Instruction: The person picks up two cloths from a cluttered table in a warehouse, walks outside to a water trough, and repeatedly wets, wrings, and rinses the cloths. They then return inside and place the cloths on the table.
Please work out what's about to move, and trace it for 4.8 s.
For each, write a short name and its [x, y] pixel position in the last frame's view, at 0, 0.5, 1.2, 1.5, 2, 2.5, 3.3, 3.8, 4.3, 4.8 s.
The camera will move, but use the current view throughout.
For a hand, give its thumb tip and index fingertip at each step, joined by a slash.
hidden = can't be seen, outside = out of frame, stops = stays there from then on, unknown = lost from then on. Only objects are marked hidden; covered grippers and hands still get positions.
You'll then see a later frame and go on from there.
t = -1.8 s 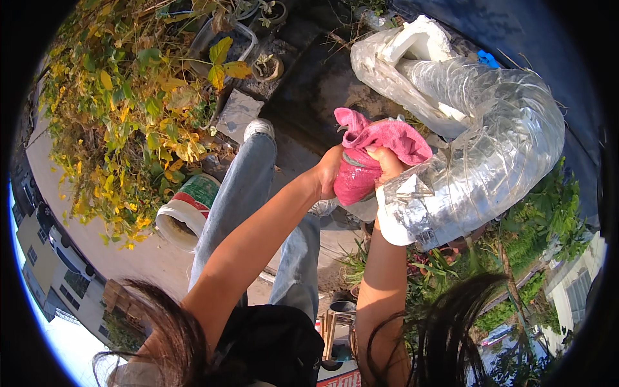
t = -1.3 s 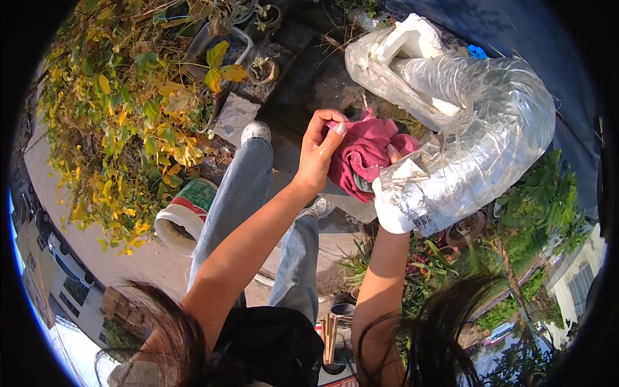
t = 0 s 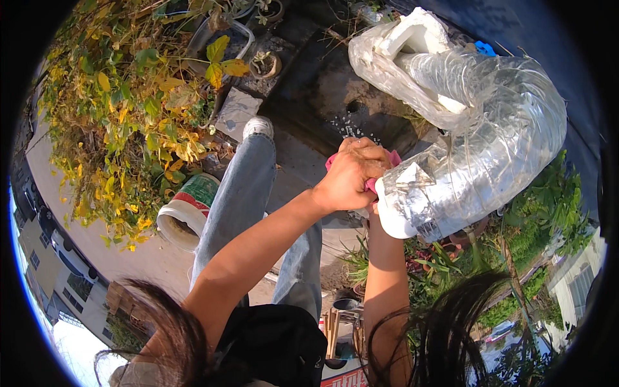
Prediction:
pink cloth: [372, 169] [374, 224] [325, 353] [324, 331] [313, 196] [348, 175] [333, 167] [354, 106] [334, 155] [344, 144]
grey-green cloth: hidden [392, 246] [400, 343] [393, 321] [347, 167] [376, 141] [376, 145] [362, 133] [322, 195] [352, 181]
left hand: [377, 189]/[388, 177] [366, 212]/[378, 180] [346, 327]/[367, 312] [345, 319]/[364, 303] [323, 179]/[326, 180] [353, 151]/[355, 162] [341, 163]/[348, 158] [319, 114]/[306, 99] [338, 110]/[360, 116] [354, 126]/[372, 125]
right hand: [400, 165]/[393, 145] [368, 270]/[413, 222] [485, 344]/[481, 329] [467, 315]/[469, 303] [522, 77]/[507, 69] [498, 62]/[482, 60] [449, 150]/[434, 132] [416, 128]/[404, 111] [316, 186]/[333, 171] [348, 166]/[365, 157]

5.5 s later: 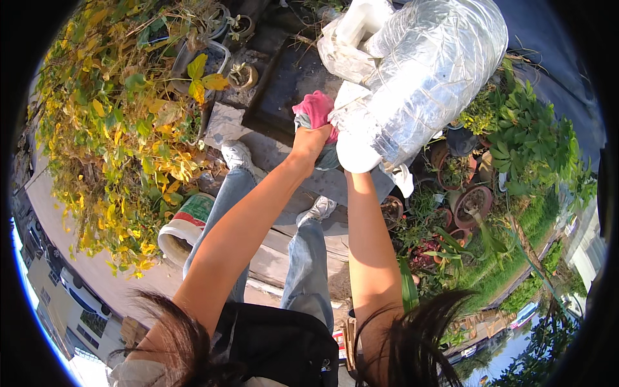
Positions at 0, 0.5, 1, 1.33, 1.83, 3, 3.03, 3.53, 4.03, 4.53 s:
pink cloth: [315, 108] [342, 149] [288, 169] [329, 159] [325, 185] [359, 219] [362, 220] [385, 205] [376, 202] [342, 182]
grey-green cloth: [324, 150] [317, 126] [318, 130] [315, 128] [303, 145] [379, 235] [382, 231] [387, 212] [368, 200] [342, 171]
left hand: [329, 121]/[332, 124] [338, 151]/[332, 121] [309, 117]/[329, 127] [324, 131]/[333, 130] [314, 131]/[320, 131] [357, 254]/[360, 238] [362, 263]/[370, 256] [390, 290]/[403, 278] [384, 255]/[393, 245] [352, 228]/[358, 224]
right hand: [356, 123]/[362, 111] [382, 114]/[369, 101] [274, 168]/[288, 146] [329, 132]/[343, 123] [322, 164]/[339, 148] [405, 178]/[368, 166] [405, 177]/[369, 175] [363, 197]/[362, 196] [346, 191]/[355, 182] [330, 147]/[327, 151]

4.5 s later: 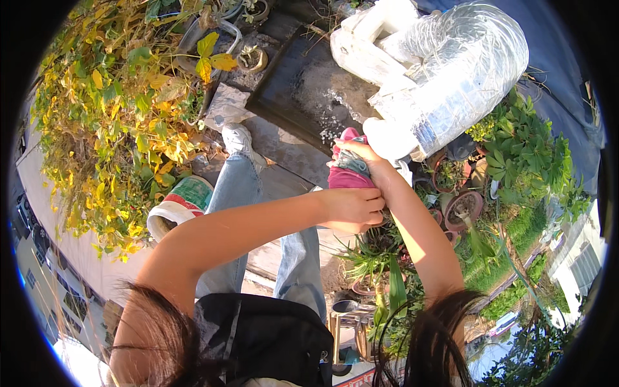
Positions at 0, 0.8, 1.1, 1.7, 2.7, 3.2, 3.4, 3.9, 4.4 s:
pink cloth: [348, 172] [307, 65] [355, 80] [372, 149] [559, 182] [450, 74] stops
grey-green cloth: [350, 162] [318, 116] [328, 115] [335, 130] [376, 141] [322, 138] [314, 138] [315, 121] [322, 102]
left hand: [356, 219]/[361, 215] [303, 108]/[311, 95] [316, 143]/[322, 105] [323, 136]/[335, 131] [301, 118]/[322, 125] [305, 119]/[331, 118] [318, 143]/[335, 142] [314, 126]/[311, 98] [292, 87]/[295, 97]
right hand: [341, 136]/[336, 140] [360, 154]/[372, 134] [374, 130]/[373, 117] [387, 156]/[380, 145] unknown

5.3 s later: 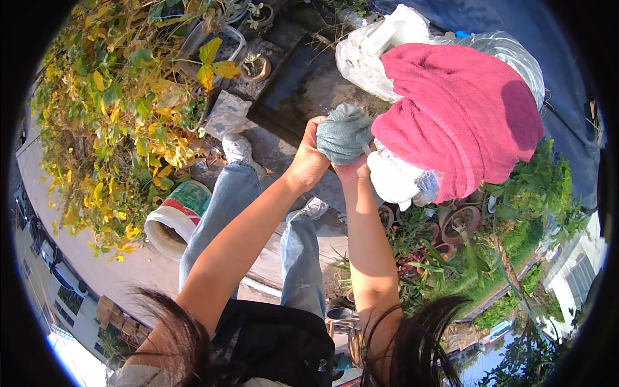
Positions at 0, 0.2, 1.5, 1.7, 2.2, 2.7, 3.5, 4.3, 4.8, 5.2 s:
grey-green cloth: [343, 134] [329, 129] [302, 111] [284, 114] [295, 134] [317, 146] [339, 122] [328, 150] [330, 138] [338, 128]
left hand: [343, 151]/[333, 119] [294, 146]/[309, 124] [267, 77]/[283, 90] [258, 84]/[241, 94] [299, 207]/[304, 203] [326, 198]/[330, 198] [308, 96]/[317, 100] [341, 108]/[354, 110] [335, 105]/[347, 114] [321, 103]/[334, 112]
right hand: [370, 129]/[348, 114] [357, 103]/[345, 98] [278, 107]/[290, 94] [340, 104]/[301, 103] [251, 118]/[267, 133] [293, 141]/[307, 152] [371, 144]/[374, 122] [308, 148]/[327, 145] [318, 133]/[334, 134] [363, 109]/[366, 106]

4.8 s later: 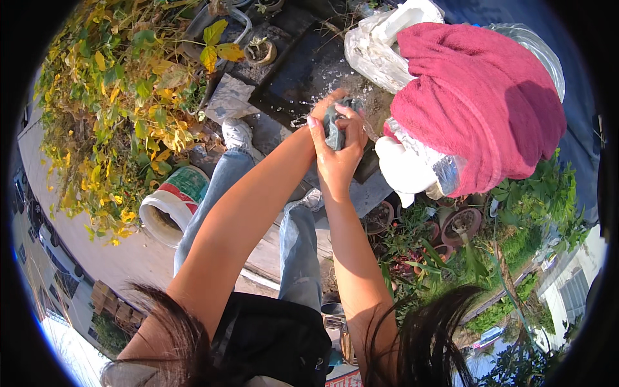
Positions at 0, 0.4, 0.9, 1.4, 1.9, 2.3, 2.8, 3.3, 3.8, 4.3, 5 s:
pink cloth: [476, 102] [476, 102] [476, 102] [512, 93] [427, 199] [376, 174] [323, 93] [353, 120] [291, 110] [271, 121] [301, 155]
grey-green cloth: [335, 126] [343, 116] [347, 131] [506, 225] [496, 78] [509, 99] stops
left hand: [342, 91]/[354, 102] [327, 89]/[340, 98] [328, 94]/[328, 106] [492, 14]/outside [428, 253]/[448, 239] [373, 190]/[391, 155] [280, 75]/[308, 54] [311, 85]/[313, 94] [298, 73]/[315, 81] [269, 56]/[317, 85] [314, 235]/[323, 231]
right hand: [323, 118]/[339, 120] [371, 97]/[374, 95] [384, 152]/[390, 140] [543, 241]/[536, 235] unknown

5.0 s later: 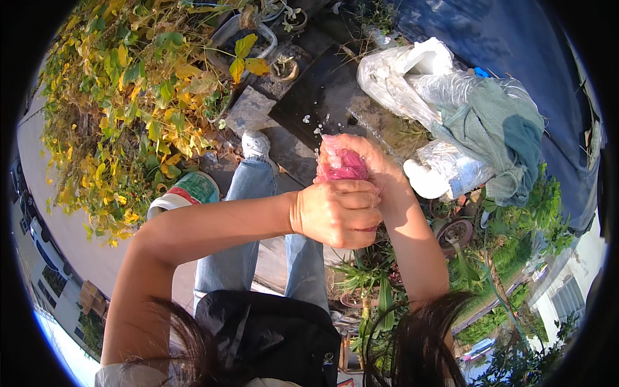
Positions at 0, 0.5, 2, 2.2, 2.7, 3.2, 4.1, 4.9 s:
pink cloth: [342, 169] [352, 151] [229, 104] [220, 112] [213, 172] [179, 166] [177, 149] [316, 199]
left hand: [355, 231]/[365, 228] [361, 186]/[366, 180] [223, 92]/[221, 86] [209, 96]/[208, 90] [178, 168]/[187, 159] [162, 168]/[174, 154] [157, 157]/[168, 141] [291, 172]/[307, 166]
right hand: [327, 135]/[331, 154] [389, 156]/[371, 158] [474, 70]/[477, 81] [478, 65]/[473, 75] [390, 190]/[393, 178] [277, 150]/[267, 128] [289, 169]/[285, 158] [315, 205]/[335, 147]

